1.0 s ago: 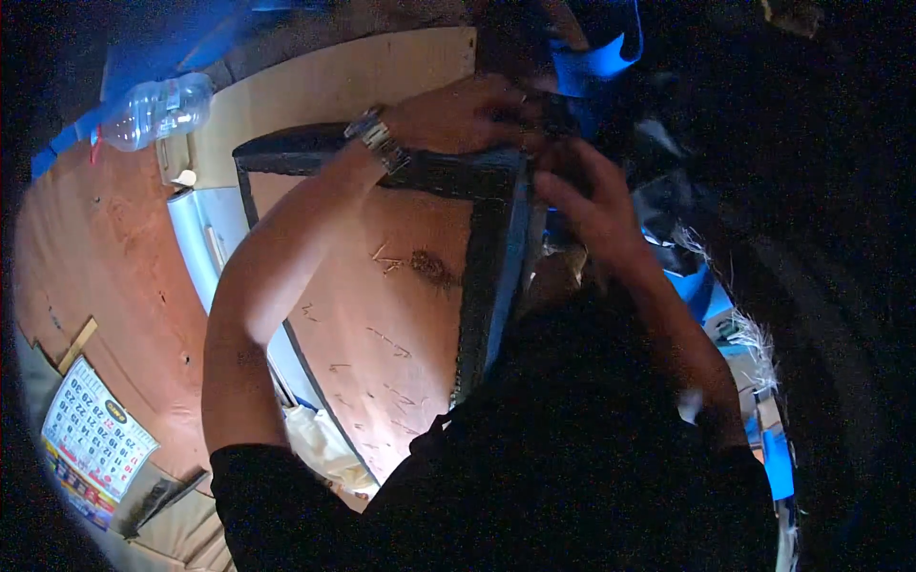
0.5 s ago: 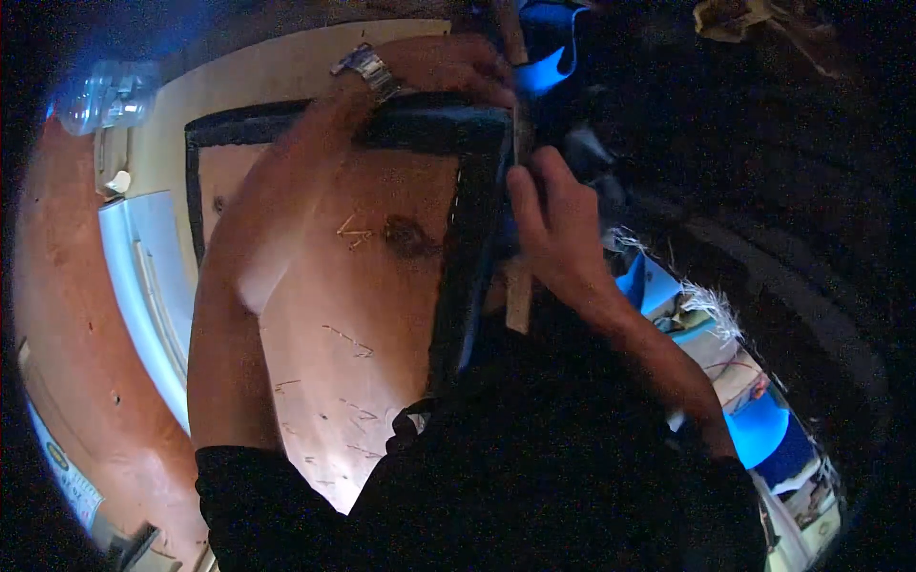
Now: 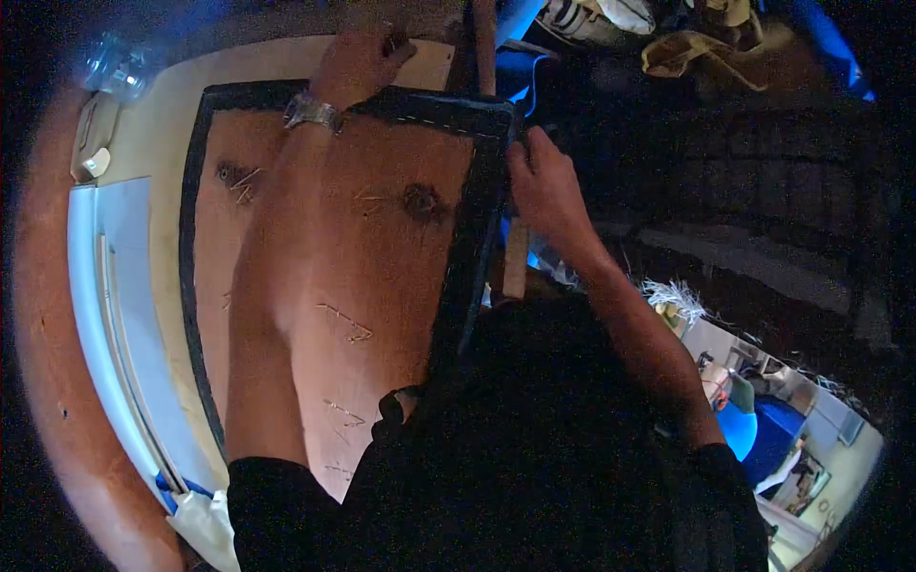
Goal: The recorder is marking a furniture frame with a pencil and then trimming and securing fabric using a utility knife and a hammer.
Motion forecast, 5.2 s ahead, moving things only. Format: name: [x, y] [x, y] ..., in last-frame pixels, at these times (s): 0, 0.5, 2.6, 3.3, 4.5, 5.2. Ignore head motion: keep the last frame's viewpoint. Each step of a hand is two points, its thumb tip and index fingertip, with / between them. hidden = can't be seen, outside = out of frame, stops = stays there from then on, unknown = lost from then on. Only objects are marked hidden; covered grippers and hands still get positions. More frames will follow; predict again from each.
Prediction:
thin dark pencil: hidden hidden [318, 61] [412, 70] [386, 47] [283, 61]
left hand: [415, 48]/[399, 44] [414, 41]/[404, 27] [274, 103]/[259, 86] [366, 95]/[357, 93] [318, 69]/[317, 63] [274, 61]/[271, 59]
right hand: [513, 144]/[522, 144] [498, 160]/[516, 151] [324, 99]/[335, 77] [422, 92]/[428, 86] [383, 66]/[392, 63] [321, 67]/[321, 62]

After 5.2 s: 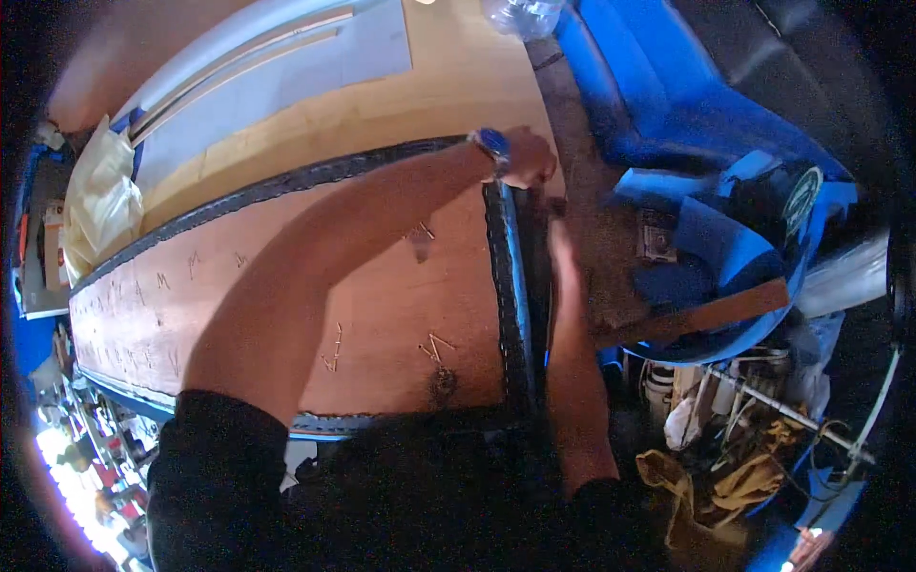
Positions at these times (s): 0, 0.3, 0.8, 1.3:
thin dark pencil: [534, 191] [515, 153] [520, 145] [525, 137]
left hand: [533, 180]/[535, 174] [462, 148]/[461, 130] [467, 153]/[456, 139] [466, 152]/[457, 141]
right hand: [538, 208]/[544, 203] [503, 172]/[512, 171] [523, 157]/[528, 159] [503, 135]/[502, 136]

